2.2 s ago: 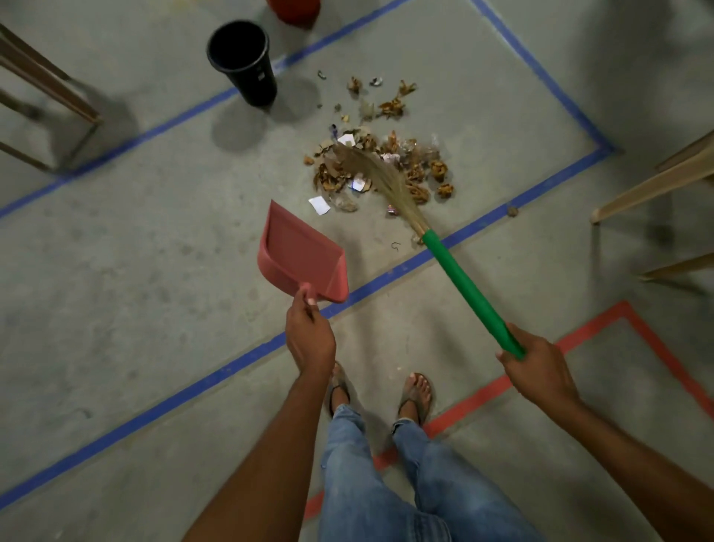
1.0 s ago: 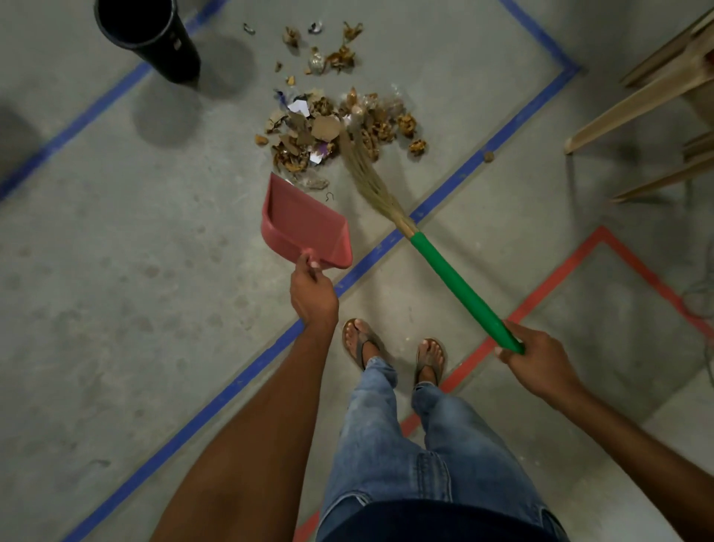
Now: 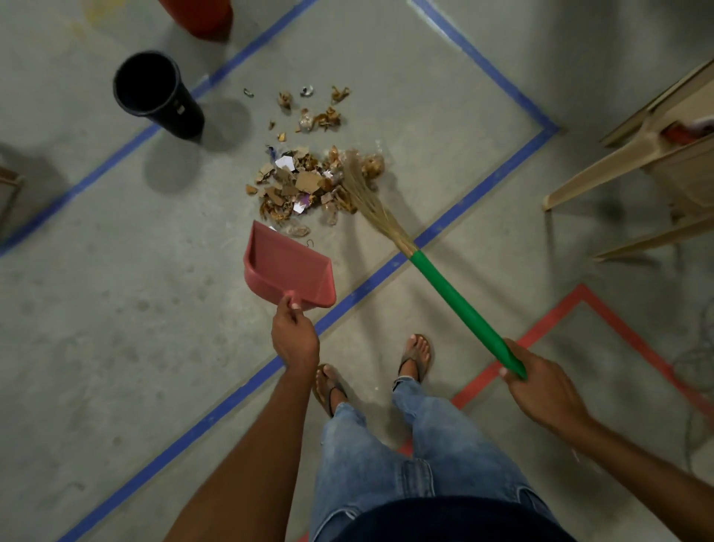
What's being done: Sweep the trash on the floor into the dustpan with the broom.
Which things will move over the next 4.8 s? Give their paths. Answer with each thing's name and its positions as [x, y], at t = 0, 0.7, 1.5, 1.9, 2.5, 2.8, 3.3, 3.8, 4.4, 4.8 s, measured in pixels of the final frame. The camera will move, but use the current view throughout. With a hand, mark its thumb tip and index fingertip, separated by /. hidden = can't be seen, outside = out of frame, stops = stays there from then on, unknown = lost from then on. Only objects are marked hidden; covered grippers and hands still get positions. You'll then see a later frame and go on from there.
pink plastic dustpan: [289, 268] [305, 202] [312, 95] [343, 68] [317, 59] [311, 43] [296, 42] [305, 89] [270, 187] [259, 267]
grass broom with green handle: [424, 264] [429, 188] [469, 18] [431, 25] outside outside outside [312, 9] [351, 71] [349, 212]
pile of paper and cardboard scraps: [312, 184] [319, 151] [305, 171] [305, 171] [303, 75] [290, 32] [271, 18] [287, 70] [313, 184] [313, 184]
left hand: [292, 301]/[291, 291] [312, 235]/[309, 228] [325, 126]/[321, 124] [364, 88]/[355, 95] [345, 73]/[335, 80] [340, 48]/[331, 58] [331, 43]/[320, 54] [338, 91]/[327, 105] [310, 207]/[297, 210] [298, 294]/[288, 294]
right hand: [513, 374]/[512, 346] [484, 223]/[484, 220] [536, 79]/[538, 74] [489, 32]/[490, 36] outside outside outside outside [469, 42]/[455, 38] [409, 213]/[413, 211]

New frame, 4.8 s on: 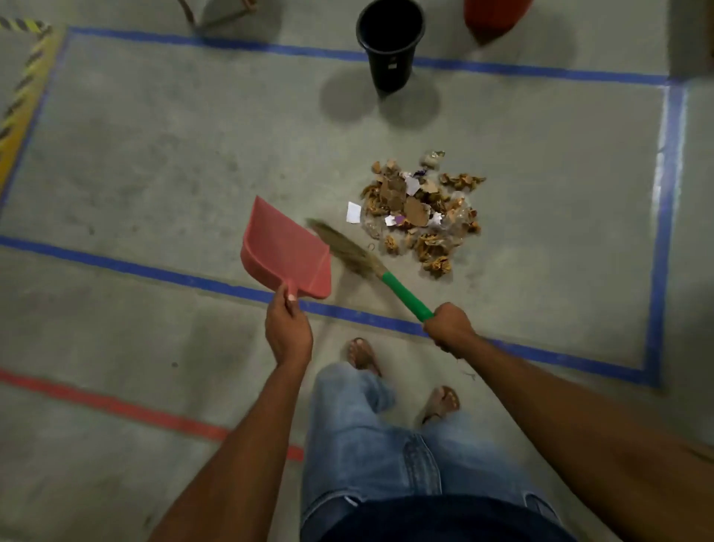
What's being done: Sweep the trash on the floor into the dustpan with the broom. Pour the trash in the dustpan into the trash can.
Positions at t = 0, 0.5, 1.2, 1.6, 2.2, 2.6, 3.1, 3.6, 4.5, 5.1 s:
pink plastic dustpan: [286, 251] [259, 249] [274, 174] [246, 139] [222, 126] [232, 107] [257, 84] [283, 106] [362, 149] [358, 154]
grass broom with green handle: [390, 280] [360, 298] [369, 234] [285, 234] [275, 262] [239, 198] [249, 147] [320, 181] [376, 203] [360, 216]
pile of paper and cardboard scraps: [419, 210] [419, 210] [399, 187] [375, 175] [375, 175] [362, 155] [366, 148] [366, 148] [381, 173] [364, 169]
left hand: [287, 298]/[285, 288] [244, 281]/[248, 272] [252, 195]/[262, 191] [216, 157]/[230, 155] [196, 136]/[210, 138] [208, 107]/[222, 115] [236, 83]/[247, 94] [263, 103]/[268, 110] [355, 142]/[354, 144] [345, 149]/[348, 151]
right hand: [427, 332]/[433, 332] [375, 368]/[382, 369] [360, 298]/[373, 294] [225, 319]/[246, 317] [235, 285]/[237, 295] [185, 221]/[190, 227] [203, 159]/[193, 169] [279, 194]/[281, 197] [349, 236]/[365, 234] [319, 252]/[329, 249]

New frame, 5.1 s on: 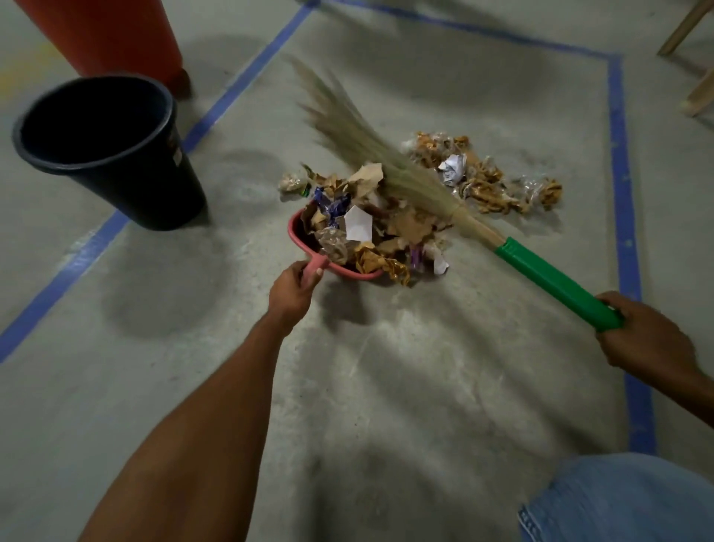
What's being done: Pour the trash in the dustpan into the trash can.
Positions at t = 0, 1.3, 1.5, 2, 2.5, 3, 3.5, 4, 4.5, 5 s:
pink plastic dustpan: [340, 240] [13, 113] outside outside outside outside outside [44, 267] [89, 349] [71, 349]
grass broom with green handle: [496, 242] [337, 202] [342, 198] [343, 209] [344, 209] [354, 210] [358, 225] [422, 313] [555, 476] [474, 436]
pile of paper and cardboard scraps: [407, 207] [452, 185] stops
left hand: [323, 264]/[316, 269] outside/[18, 177] outside outside outside outside [5, 158]/outside [17, 351]/[24, 351] [42, 376]/[40, 384] [23, 369]/[7, 409]
right hand: [605, 335]/[591, 309] [314, 213]/[310, 205] [318, 218]/[317, 211] [323, 233]/[325, 228] [324, 235]/[328, 230] [334, 238]/[340, 229] [334, 251]/[337, 244] [462, 400]/[430, 332] outside/[488, 431] outside/[372, 444]

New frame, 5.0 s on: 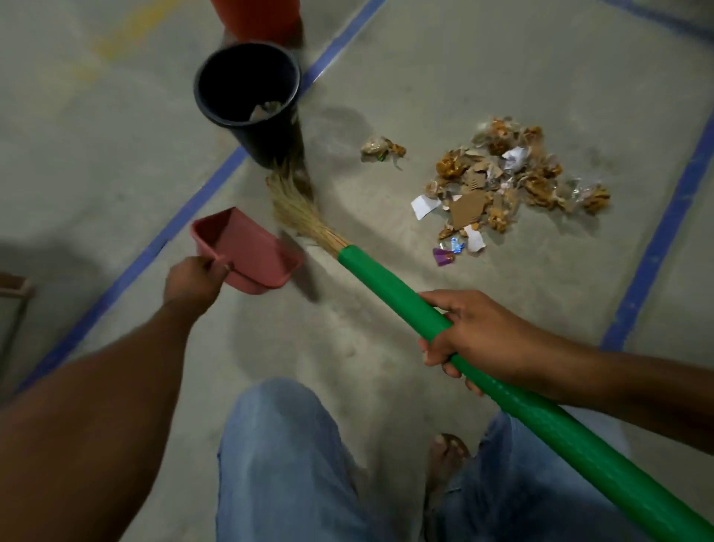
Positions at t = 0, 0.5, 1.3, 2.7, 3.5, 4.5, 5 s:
pink plastic dustpan: [245, 251] [253, 245] [347, 173] [413, 173] [433, 146] [458, 140] [430, 13]
grass broom with green handle: [430, 322] [399, 284] [450, 101] [633, 249] [665, 178] [526, 229] [536, 140]
pile of paper and cardboard scraps: [502, 181] [502, 181] [502, 181] [526, 146] [503, 163] [518, 190] [535, 188]
left hand: [229, 257]/[215, 274] [234, 258]/[222, 283] [324, 188]/[312, 220] [380, 194]/[365, 224] [409, 158]/[402, 174] [445, 154]/[437, 158] [410, 43]/[397, 57]
right hand: [427, 359]/[398, 317] [391, 321]/[390, 302] [424, 144]/[428, 141] [657, 336]/[664, 270] [651, 207]/[676, 183] [569, 309]/[575, 267] [635, 248]/[630, 189]

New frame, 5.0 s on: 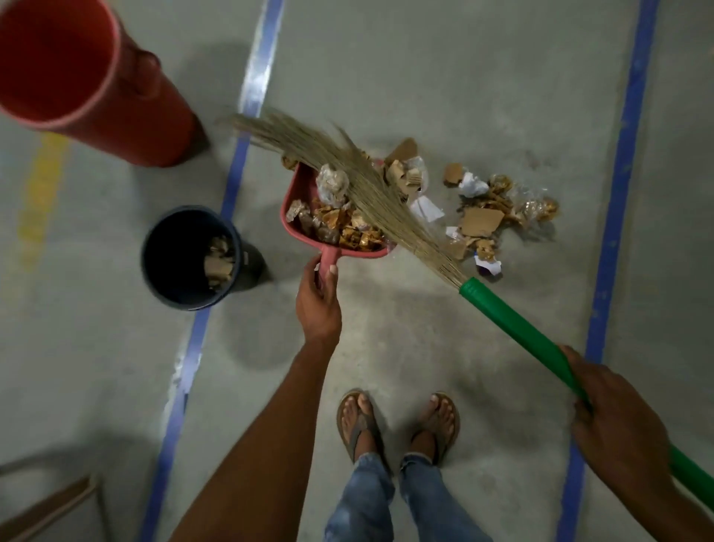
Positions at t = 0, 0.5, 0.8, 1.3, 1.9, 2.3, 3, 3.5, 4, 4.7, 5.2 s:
pink plastic dustpan: [337, 215] [92, 270] [93, 281] [40, 274] [61, 285] [82, 268] [180, 249] [338, 265] [433, 276] [446, 251] [459, 210]
grass broom with green handle: [474, 291] [315, 319] [291, 320] [305, 312] [359, 347] [359, 330] [380, 337] [498, 389] [606, 394] [649, 278] [559, 267]
pile of paper and cardboard scraps: [491, 215] [491, 215] [491, 215] [491, 215] [491, 215] [491, 215] [491, 215] [490, 216] [531, 198] [534, 192] [492, 205]
left hand: [333, 263]/[323, 257] [81, 331]/[92, 325] [97, 319]/[101, 325] [56, 315]/[55, 308] [76, 331]/[73, 324] [106, 326]/[95, 311] [181, 309]/[170, 294] [319, 309]/[319, 306] [409, 319]/[394, 307] [433, 259]/[426, 266] [443, 223]/[435, 223]
right hand: [582, 414]/[565, 351] [411, 403]/[374, 335] [363, 406]/[338, 343] [404, 434]/[380, 363] [438, 453]/[416, 384] [455, 435]/[429, 369] [385, 371]/[393, 351] [507, 451]/[522, 405] [631, 473]/[639, 424] [641, 316]/[651, 300] [603, 348]/[609, 313]

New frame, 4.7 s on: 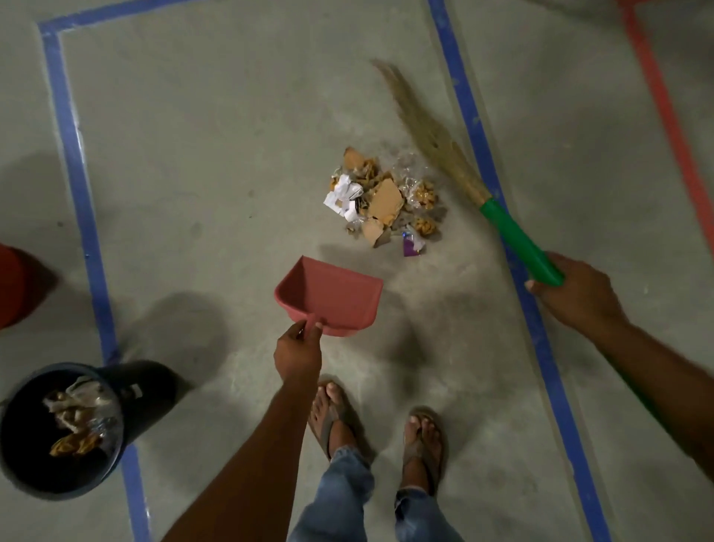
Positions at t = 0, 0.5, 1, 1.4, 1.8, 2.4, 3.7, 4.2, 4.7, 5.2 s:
pink plastic dustpan: [329, 296] [336, 237] [348, 237] [332, 242] [184, 291] outside outside outside outside outside
grass broom with green handle: [519, 241] [452, 249] [445, 290] [451, 310] [405, 362] outside hidden hidden [256, 518] outside
pile of paper and cardboard scraps: [383, 201] [361, 220] [358, 237] [330, 241] [209, 279] outside [42, 445] [48, 449] stops
left hand: [318, 313]/[317, 321] [326, 257]/[321, 259] [339, 262]/[335, 264] [319, 291]/[313, 283] [185, 393]/[179, 374] outside outside unknown
right hand: [528, 283]/[531, 261] [522, 312]/[511, 276] [516, 350]/[506, 322] [562, 405]/[544, 360] [597, 516]/[557, 432] outside unknown

